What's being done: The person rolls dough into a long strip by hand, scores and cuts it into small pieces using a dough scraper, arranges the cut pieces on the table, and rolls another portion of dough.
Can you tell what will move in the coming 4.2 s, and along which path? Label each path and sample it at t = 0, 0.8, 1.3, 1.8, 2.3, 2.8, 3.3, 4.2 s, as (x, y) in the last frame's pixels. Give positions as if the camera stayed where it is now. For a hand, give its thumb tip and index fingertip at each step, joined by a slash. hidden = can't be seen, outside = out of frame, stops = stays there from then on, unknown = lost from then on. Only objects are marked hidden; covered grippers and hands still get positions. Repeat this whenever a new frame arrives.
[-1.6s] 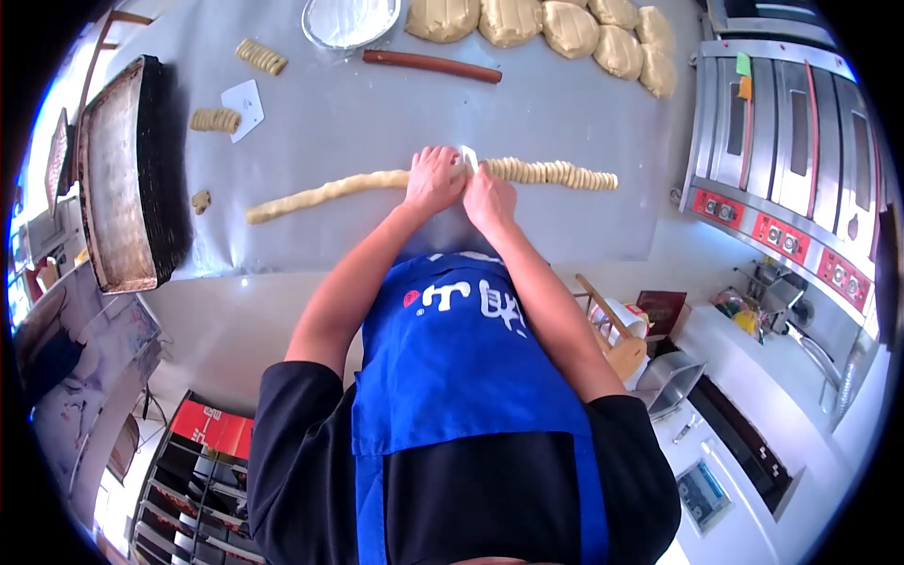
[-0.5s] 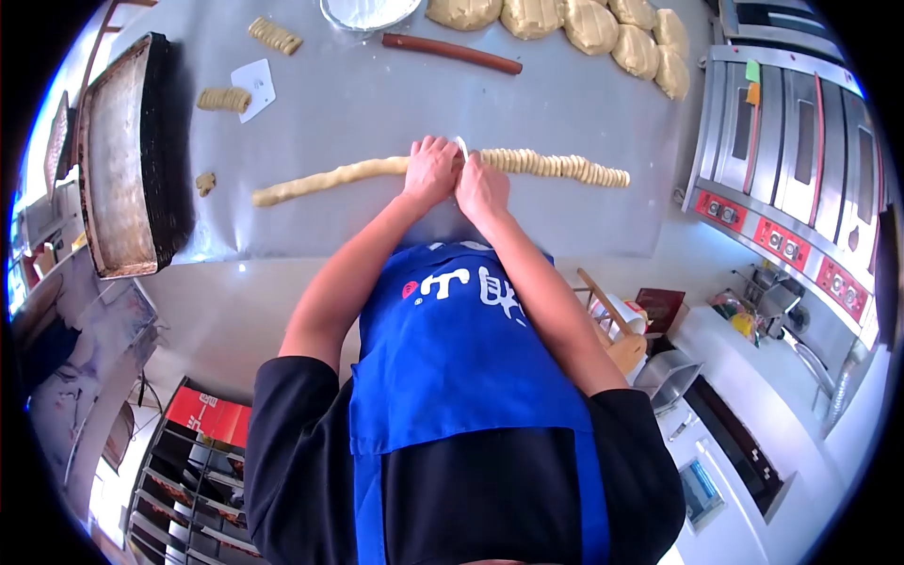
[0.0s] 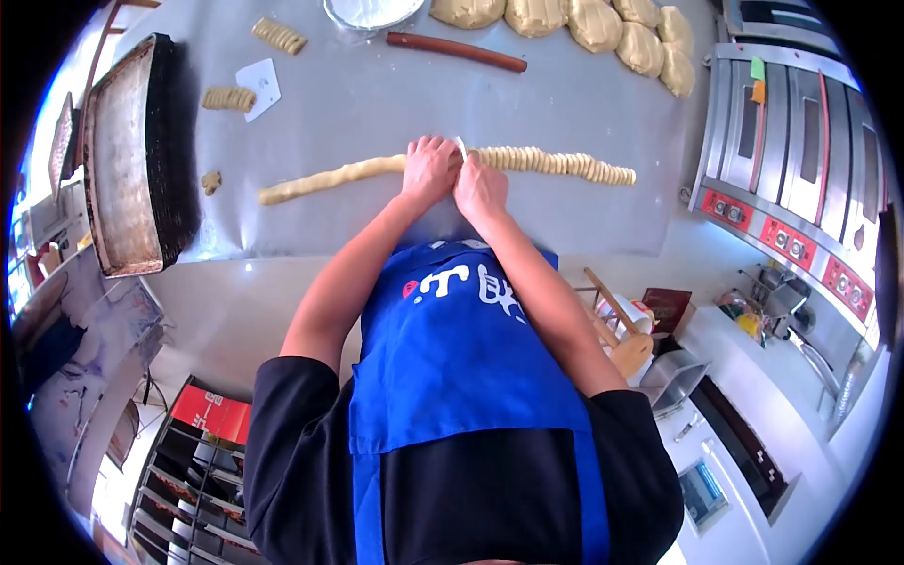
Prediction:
white plastic dough scraper: (460, 148) (524, 181) (570, 192) (563, 189) (560, 218) (516, 198) (555, 209) (528, 195)
long dough strip: (400, 162) (405, 165) (382, 170) (360, 175) (344, 178) (343, 179) (386, 169) (389, 168)
left hand: (458, 164)/(454, 152) (443, 179)/(440, 157) (415, 179)/(404, 158) (397, 185)/(378, 165) (354, 199)/(334, 171) (338, 202)/(320, 162) (448, 176)/(447, 156) (455, 174)/(451, 154)
right hand: (461, 167)/(468, 169) (528, 184)/(532, 181) (579, 196)/(581, 189) (573, 194)/(573, 185) (570, 221)/(569, 217) (527, 202)/(536, 191) (563, 212)/(564, 205) (536, 195)/(544, 184)

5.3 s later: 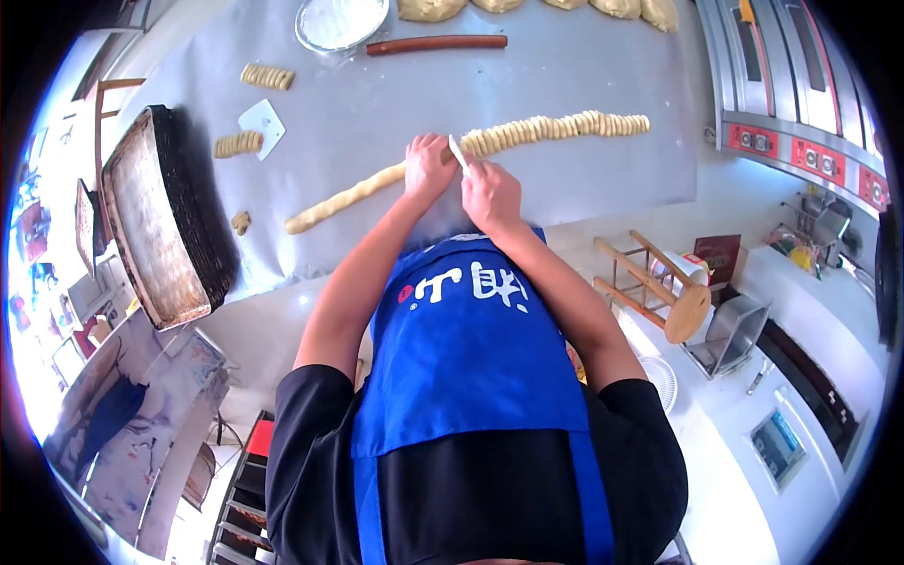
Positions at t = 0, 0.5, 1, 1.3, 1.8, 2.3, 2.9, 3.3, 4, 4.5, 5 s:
white plastic dough scraper: (456, 151) (460, 141) (456, 138) (462, 147) (461, 142) (451, 143) (447, 148) (434, 147) (430, 155) (424, 155) (420, 153)
long dough strip: (403, 171) (403, 169) (398, 172) (397, 172) (391, 175) (387, 176) (380, 180) (377, 181) (371, 186) (365, 187) (359, 191)
left hand: (455, 156)/(450, 146) (457, 155)/(454, 147) (452, 151)/(448, 145) (453, 155)/(448, 149) (446, 157)/(439, 150) (440, 157)/(435, 150) (432, 159)/(426, 150) (431, 164)/(427, 156) (421, 165)/(416, 157) (414, 165)/(410, 158) (408, 170)/(403, 162)
right hand: (467, 174)/(468, 155) (465, 163)/(471, 167) (460, 152)/(469, 161) (469, 161)/(479, 166) (464, 155)/(475, 163) (457, 155)/(466, 164) (451, 161)/(460, 169) (441, 163)/(449, 168) (436, 168)/(445, 174) (430, 167)/(439, 173) (422, 170)/(434, 176)

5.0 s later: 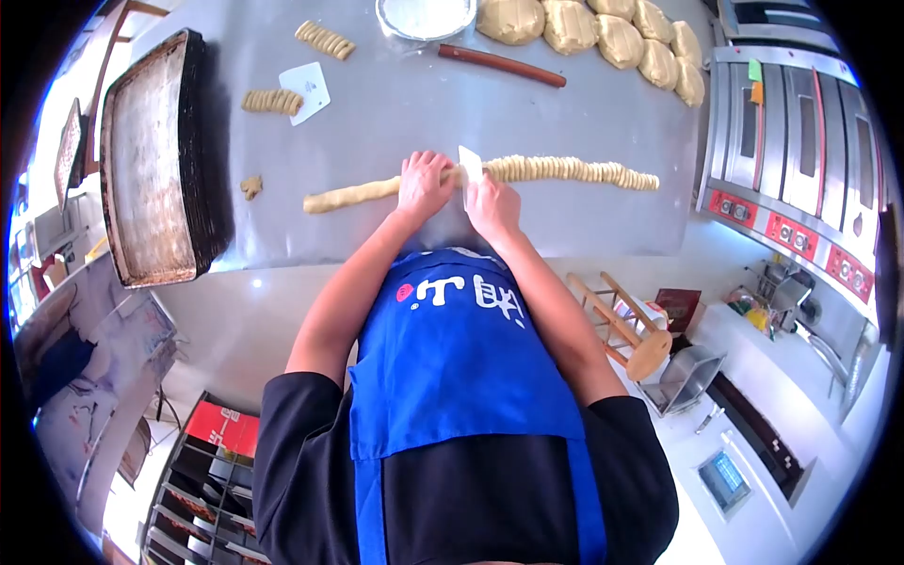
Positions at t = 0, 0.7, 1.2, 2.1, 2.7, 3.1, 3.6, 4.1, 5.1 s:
white plastic dough scraper: (470, 164) (454, 169) (448, 169) (439, 174) (430, 172) (427, 174) (424, 174) (434, 180) (520, 181)
long dough strip: (397, 185) (393, 187) (390, 189) (379, 189) (376, 189) (373, 189) (367, 190) (366, 189) (377, 181)
left hand: (451, 177)/(449, 169) (447, 178)/(442, 169) (440, 180)/(437, 172) (427, 183)/(424, 174) (422, 183)/(419, 175) (413, 184)/(410, 176) (405, 185)/(401, 178) (412, 194)/(396, 163) (441, 129)/(421, 81)
right hand: (470, 181)/(477, 189) (457, 185)/(464, 191) (453, 188)/(457, 192) (443, 188)/(449, 195) (433, 189)/(439, 196) (430, 189)/(437, 195) (423, 188)/(431, 193) (436, 187)/(440, 188) (531, 184)/(534, 183)

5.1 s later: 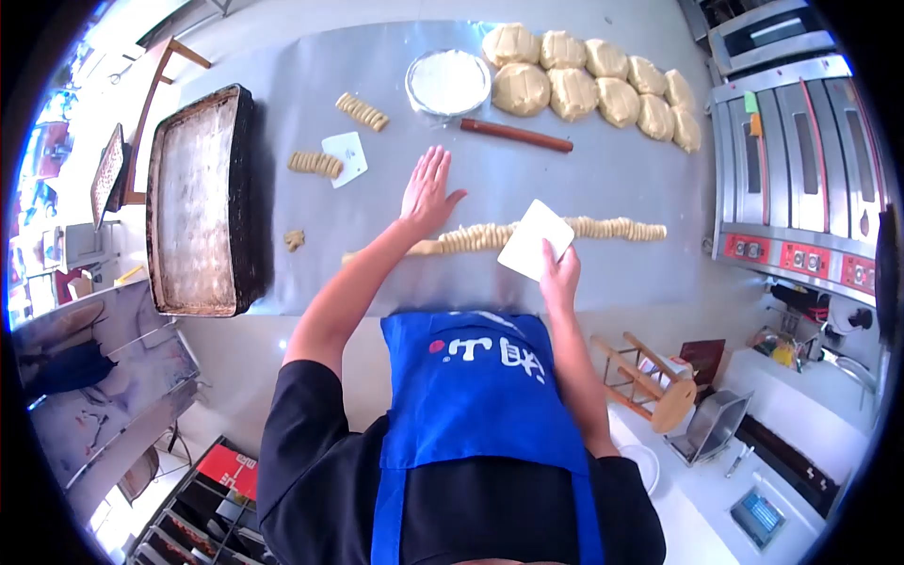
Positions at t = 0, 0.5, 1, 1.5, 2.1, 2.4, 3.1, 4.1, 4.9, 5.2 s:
white plastic dough scraper: (535, 239) (586, 267) (509, 180) (509, 180) (509, 180) (509, 180) (472, 167) stops
long dough strip: (415, 247) (415, 247) (415, 247) (415, 247) (395, 247) (391, 254) (389, 257) (401, 267) (408, 255) (394, 256)
left hand: (465, 195)/(447, 152) (478, 113)/(444, 81) (457, 165)/(477, 163) (388, 182)/(431, 169) (445, 255)/(428, 234) (444, 272)/(429, 245) (414, 273)/(397, 246) (385, 270)/(378, 237) (387, 277)/(371, 254) (426, 275)/(417, 236)
right hand: (545, 240)/(548, 240) (596, 266)/(595, 264) (528, 176)/(552, 164) (410, 228)/(405, 186) (545, 242)/(539, 238) (545, 227)/(538, 226) (473, 187)/(488, 152) (380, 284)/(384, 248) (420, 262)/(421, 236) (465, 182)/(498, 142)

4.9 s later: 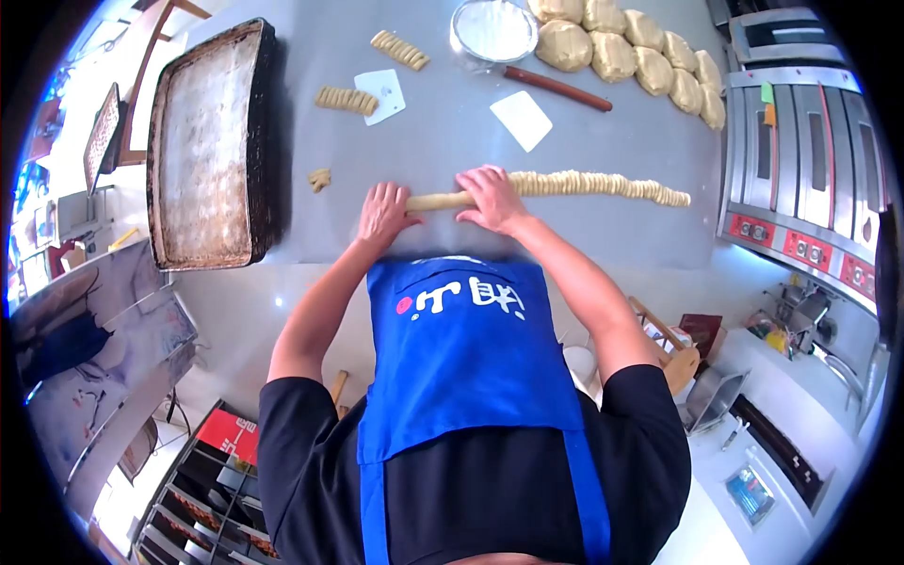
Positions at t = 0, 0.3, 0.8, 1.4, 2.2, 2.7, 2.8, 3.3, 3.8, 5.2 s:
white plastic dough scraper: (521, 120) (517, 114) (537, 140) (518, 196) (486, 189) (475, 180) (482, 181) (470, 180) (469, 183) (460, 189)
long dough strip: (436, 201) (423, 201) (420, 200) (424, 200) (423, 199) (422, 200) (421, 200) (418, 200) (415, 201) (411, 201)
left hand: (424, 220)/(409, 195) (467, 219)/(462, 177) (476, 204)/(470, 183) (478, 198)/(475, 183) (473, 191)/(471, 186) (472, 193)/(468, 188) (472, 192)/(467, 185) (467, 195)/(464, 187) (463, 196)/(458, 189) (443, 199)/(440, 188)
right hand: (463, 205)/(467, 178) (509, 128)/(546, 92) (532, 142)/(540, 137) (521, 198)/(530, 199) (490, 206)/(497, 209) (476, 200)/(481, 197) (484, 198)/(491, 195) (472, 198)/(477, 193) (475, 200)/(480, 197) (462, 202)/(467, 199)

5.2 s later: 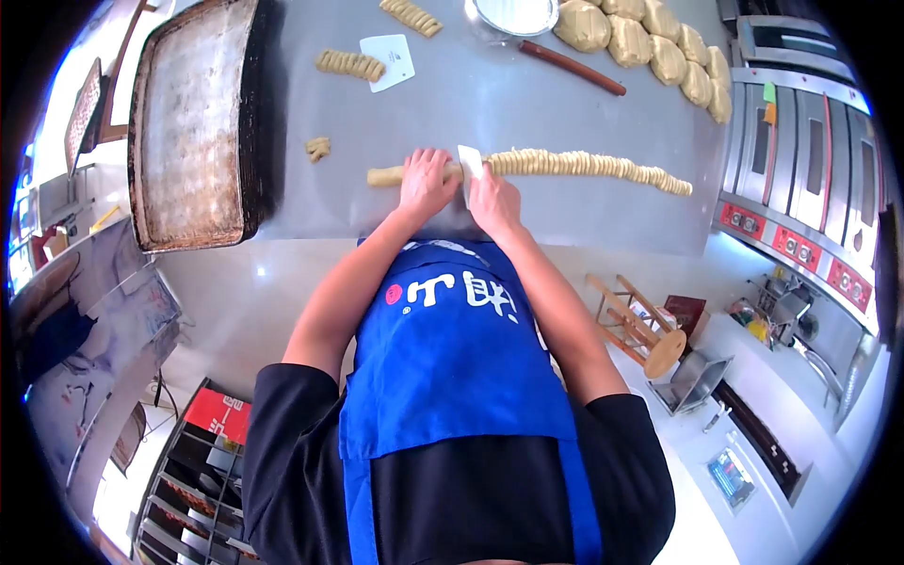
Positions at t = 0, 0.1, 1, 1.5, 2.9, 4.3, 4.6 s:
white plastic dough scraper: (470, 164) (467, 167) (456, 163) (449, 165) (423, 162) (394, 170) (391, 175)
long dough strip: (415, 174) (414, 175) (408, 176) (402, 175) (399, 174) (384, 180) (378, 184)
left hand: (453, 173)/(450, 162) (452, 177)/(449, 165) (438, 178)/(436, 166) (427, 179)/(426, 167) (410, 177)/(406, 167) (388, 186)/(385, 175) (381, 187)/(376, 175)
right hand: (474, 177)/(479, 174) (473, 182)/(477, 179) (458, 178)/(466, 176) (450, 179)/(459, 175) (426, 174)/(435, 173) (397, 187)/(404, 187) (396, 192)/(404, 191)

